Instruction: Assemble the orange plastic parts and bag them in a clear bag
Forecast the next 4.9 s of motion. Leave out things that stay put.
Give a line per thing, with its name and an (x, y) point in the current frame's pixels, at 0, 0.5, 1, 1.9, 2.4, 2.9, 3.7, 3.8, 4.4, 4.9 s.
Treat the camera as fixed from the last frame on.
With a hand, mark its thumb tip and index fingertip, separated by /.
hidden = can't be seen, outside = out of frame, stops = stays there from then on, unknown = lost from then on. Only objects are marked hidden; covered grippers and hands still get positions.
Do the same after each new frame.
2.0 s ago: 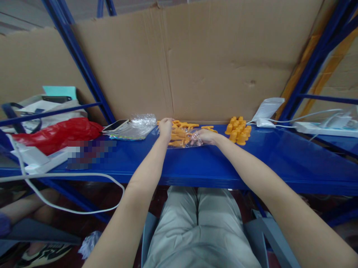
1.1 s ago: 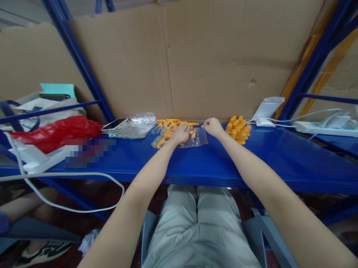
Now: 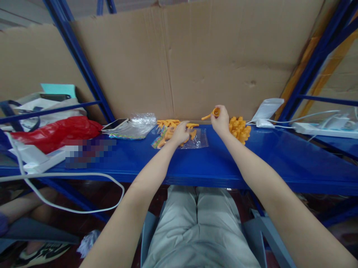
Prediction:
clear plastic bag of orange parts: (181, 138) (181, 138) (181, 138) (181, 138) (181, 138) (179, 138) (178, 137) (177, 137) (174, 136) (174, 136)
thin orange plastic tube: (208, 117) (191, 125) (191, 119) (192, 122) (209, 114) (221, 123) (207, 132) (205, 132) hidden hidden
orange plastic horn bell: (216, 112) (192, 119) (176, 113) (181, 112) (199, 99) (211, 125) (201, 134) (199, 133) hidden hidden
left hand: (188, 128)/(191, 121) (188, 124)/(192, 119) (187, 114)/(185, 116) (191, 116)/(189, 119) (197, 124)/(196, 127) (201, 137)/(204, 138) (198, 132)/(202, 135) (197, 131)/(201, 133) stops
right hand: (213, 114)/(212, 106) (191, 124)/(185, 114) (195, 128)/(191, 119) (192, 123)/(192, 122) (205, 115)/(207, 115) (219, 124)/(222, 120) (210, 132)/(211, 132) (208, 133)/(209, 132) (193, 135)/(193, 134) (187, 133)/(192, 133)

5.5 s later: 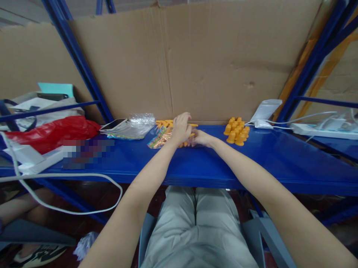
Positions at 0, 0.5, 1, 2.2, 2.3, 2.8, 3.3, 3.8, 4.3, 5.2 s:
clear plastic bag of orange parts: (173, 138) (176, 138) (176, 138) (174, 137) (174, 137) (174, 137) (173, 138) (179, 138) (189, 141) (200, 143)
left hand: (187, 126)/(192, 121) (177, 129)/(174, 124) (177, 128)/(176, 124) (177, 123)/(178, 122) (177, 123)/(178, 122) (178, 123)/(178, 122) (180, 126)/(181, 126) (179, 125)/(181, 125) (182, 131)/(184, 133) (190, 134)/(189, 131)
right hand: (185, 142)/(186, 137) (192, 132)/(190, 135) (189, 134)/(187, 135) (182, 137)/(180, 132) (182, 137)/(179, 132) (180, 140)/(179, 136) (181, 141)/(180, 140) (189, 134)/(189, 136) (203, 127)/(202, 130) (206, 129)/(208, 130)

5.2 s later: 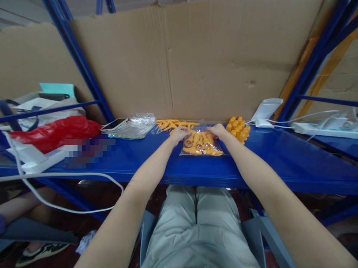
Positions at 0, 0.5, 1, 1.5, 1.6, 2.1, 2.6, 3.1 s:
left hand: (190, 133)/(190, 131) (187, 127)/(187, 129) (188, 130)/(186, 129) (186, 132)/(183, 129) (186, 133)/(184, 131) (186, 134)/(185, 131) (184, 133)/(185, 132) (180, 132)/(185, 133)

